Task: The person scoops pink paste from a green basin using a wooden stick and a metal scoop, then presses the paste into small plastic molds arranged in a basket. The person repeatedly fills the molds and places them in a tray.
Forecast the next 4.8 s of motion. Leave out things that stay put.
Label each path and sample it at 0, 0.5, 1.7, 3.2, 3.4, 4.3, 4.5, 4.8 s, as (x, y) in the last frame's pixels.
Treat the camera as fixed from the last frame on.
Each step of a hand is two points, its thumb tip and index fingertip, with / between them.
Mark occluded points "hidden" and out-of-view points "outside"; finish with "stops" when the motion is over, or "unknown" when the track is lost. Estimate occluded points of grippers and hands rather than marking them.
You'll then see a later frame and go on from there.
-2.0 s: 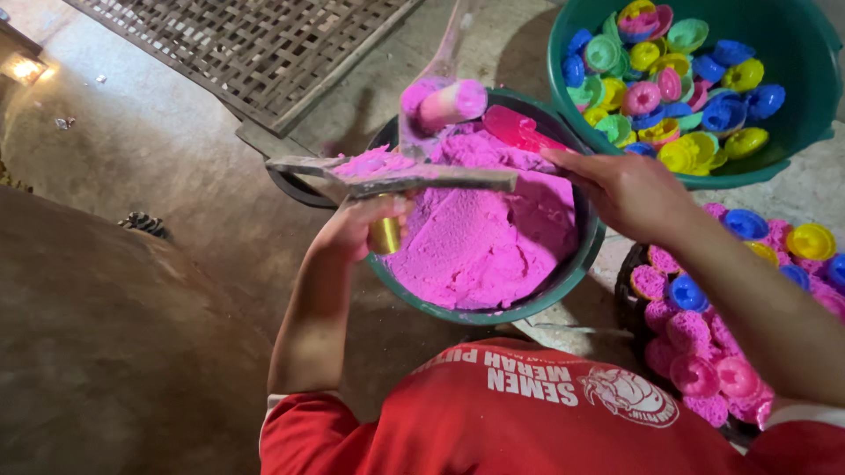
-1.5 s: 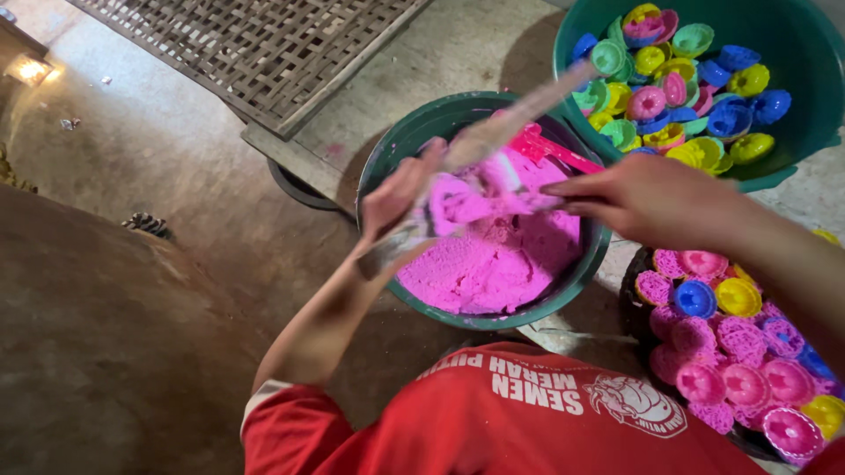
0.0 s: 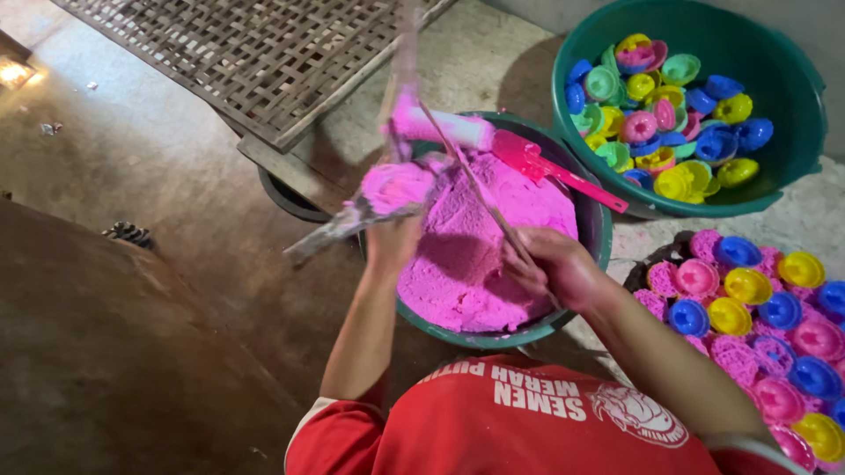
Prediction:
wooden hand press with brass nozzle: (393, 187) (404, 185) (440, 178) (448, 213) (403, 204) (456, 206) (530, 242) (511, 258)
thin wooden stick: (486, 198) (473, 183) (520, 236) (571, 228) (593, 219) (572, 210) (568, 208) (562, 205)
left hand: (427, 195)/(424, 194) (441, 193)/(434, 183) (457, 186)/(438, 156) (461, 211)/(450, 166) (424, 220)/(416, 184) (453, 256)/(478, 234) (504, 313)/(534, 295) (507, 311)/(524, 281)
right hand: (518, 231)/(509, 262) (511, 225)/(499, 256) (540, 257)/(535, 223) (529, 235)/(511, 207) (564, 238)/(539, 207) (587, 173)/(534, 125) (692, 198)/(616, 138) (603, 317)/(635, 251)

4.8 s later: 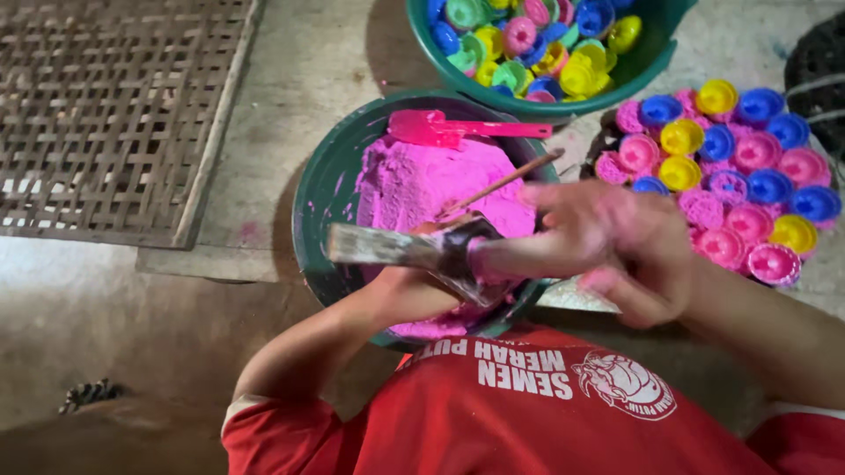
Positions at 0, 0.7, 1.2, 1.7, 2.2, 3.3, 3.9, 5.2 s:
wooden hand press with brass nozzle: (469, 257) (807, 209) outside (815, 124) (829, 122) outside outside (835, 157)
left hand: (490, 298)/(491, 262) (758, 261)/(799, 167) (772, 34)/(798, 48) (705, 36)/(732, 51) (725, 28)/(749, 44) (765, 178)/(754, 127) (738, 85)/(755, 107) (733, 76)/(742, 93)
right hand: (579, 286)/(580, 220) outside/(794, 293) outside outside/(843, 202) outside outside outside outside

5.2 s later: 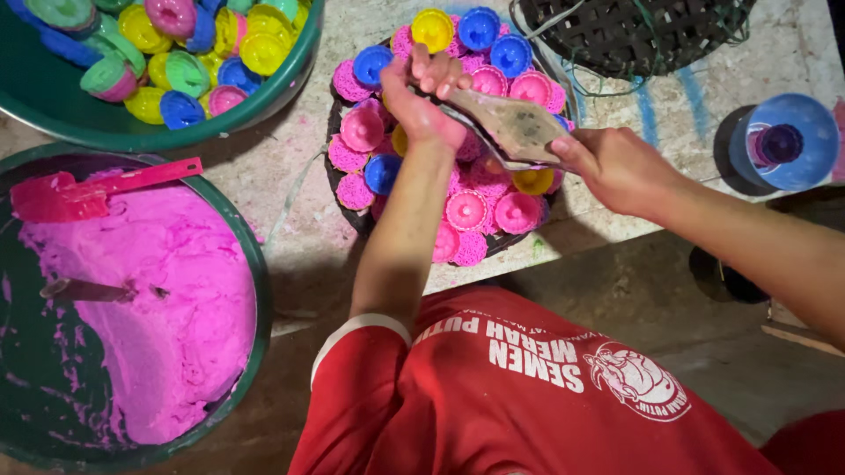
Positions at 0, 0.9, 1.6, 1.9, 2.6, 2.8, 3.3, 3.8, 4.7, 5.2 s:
wooden hand press with brass nozzle: (518, 135) (587, 100) (590, 439) (527, 439) (232, 363) (87, 447) outside outside outside outside
thin wooden stick: (86, 290) (86, 290) (86, 290) (86, 290) (86, 290) (86, 290) (131, 311) (9, 258) outside outside
left hand: (401, 59)/(416, 79) (462, 203)/(475, 150) (563, 441)/(585, 392) (469, 403)/(486, 373) (262, 424)/(258, 411) outside/(135, 472) outside outside outside outside
right hand: (560, 145)/(567, 162) (624, 125)/(612, 161) (727, 443)/(677, 372) (698, 453)/(673, 382) outside outside (81, 391)/(85, 382) outside (32, 453)/(14, 455) outside

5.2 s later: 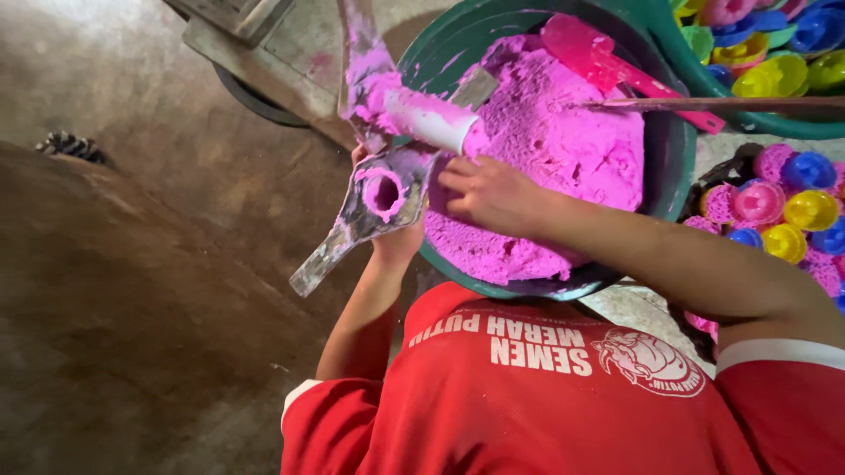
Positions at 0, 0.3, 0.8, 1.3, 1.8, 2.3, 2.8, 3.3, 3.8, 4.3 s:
wooden hand press with brass nozzle: (385, 178) (384, 176) (380, 166) (383, 173) (385, 174) (440, 147) (464, 153) (454, 139) (473, 164) (457, 158)
thin wooden stick: (720, 104) (720, 104) (703, 116) (623, 127) (623, 138) (624, 153) (682, 172) (690, 170) (623, 174) (626, 190)
left hand: (423, 183)/(413, 164) (421, 188)/(381, 149) (420, 179)/(404, 156) (421, 175)/(390, 145) (419, 180)/(392, 149) (460, 154)/(442, 95) (482, 170)/(488, 140) (473, 154)/(475, 127) (491, 184)/(489, 142) (462, 157)/(464, 104)
right hand: (463, 216)/(461, 210) (503, 99)/(507, 90) (628, 116)/(625, 111) (543, 110)/(547, 104) (497, 176)/(495, 166) (631, 152)/(602, 152) (613, 197)/(584, 173) (617, 193)/(592, 162) (567, 199)/(550, 174) (565, 203)/(551, 172)

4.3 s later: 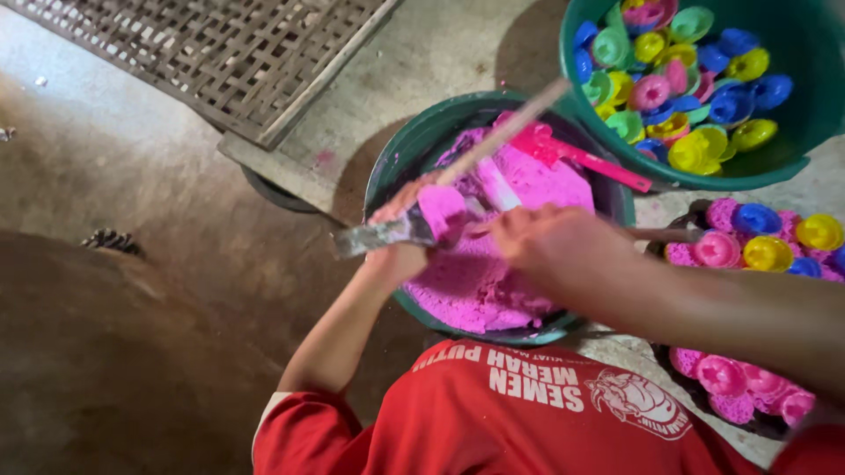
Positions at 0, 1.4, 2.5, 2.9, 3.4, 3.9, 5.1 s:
wooden hand press with brass nozzle: (436, 214) (410, 165) (670, 310) outside outside outside outside
thin wooden stick: (581, 232) (508, 201) (538, 238) (549, 251) stops
left hand: (441, 213)/(437, 167) (433, 169)/(408, 143) (637, 347)/(651, 305) outside outside (744, 397)/(773, 362) outside
right hand: (526, 248)/(511, 221) (501, 218)/(483, 175) outside/(805, 149) outside outside outside outside

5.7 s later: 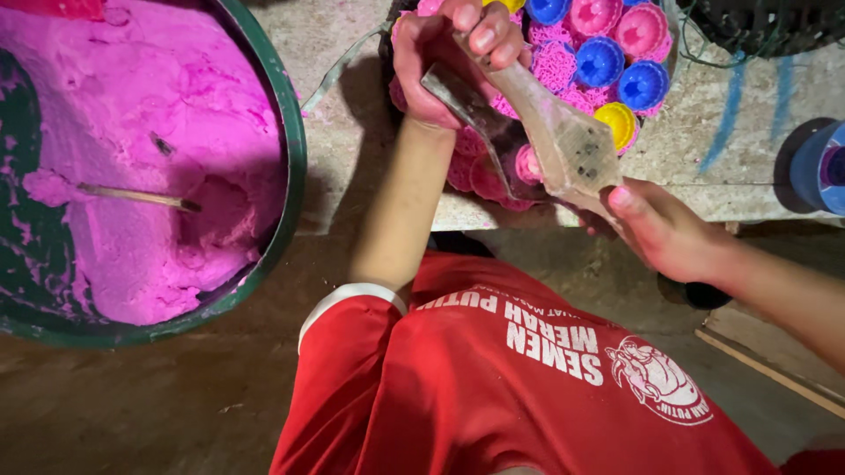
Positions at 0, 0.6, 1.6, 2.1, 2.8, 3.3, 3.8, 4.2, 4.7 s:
wooden hand press with brass nozzle: (561, 152) (551, 147) (593, 135) (630, 136) (598, 128) (584, 122) (590, 111) (593, 102) (603, 100)
left hand: (416, 23)/(458, 36) (417, 2)/(454, 22) (467, 76)/(490, 71) (506, 155)/(518, 82) outside/(508, 15) outside/(499, 10) outside outside (511, 88)/(524, 77)
right hand: (618, 194)/(576, 210) (616, 186)/(574, 205) (654, 186)/(587, 189) (704, 191)/(616, 195) (640, 161)/(624, 187) (626, 150)/(621, 191) (628, 139)/(626, 186) (633, 129)/(629, 170) (646, 147)/(629, 173)

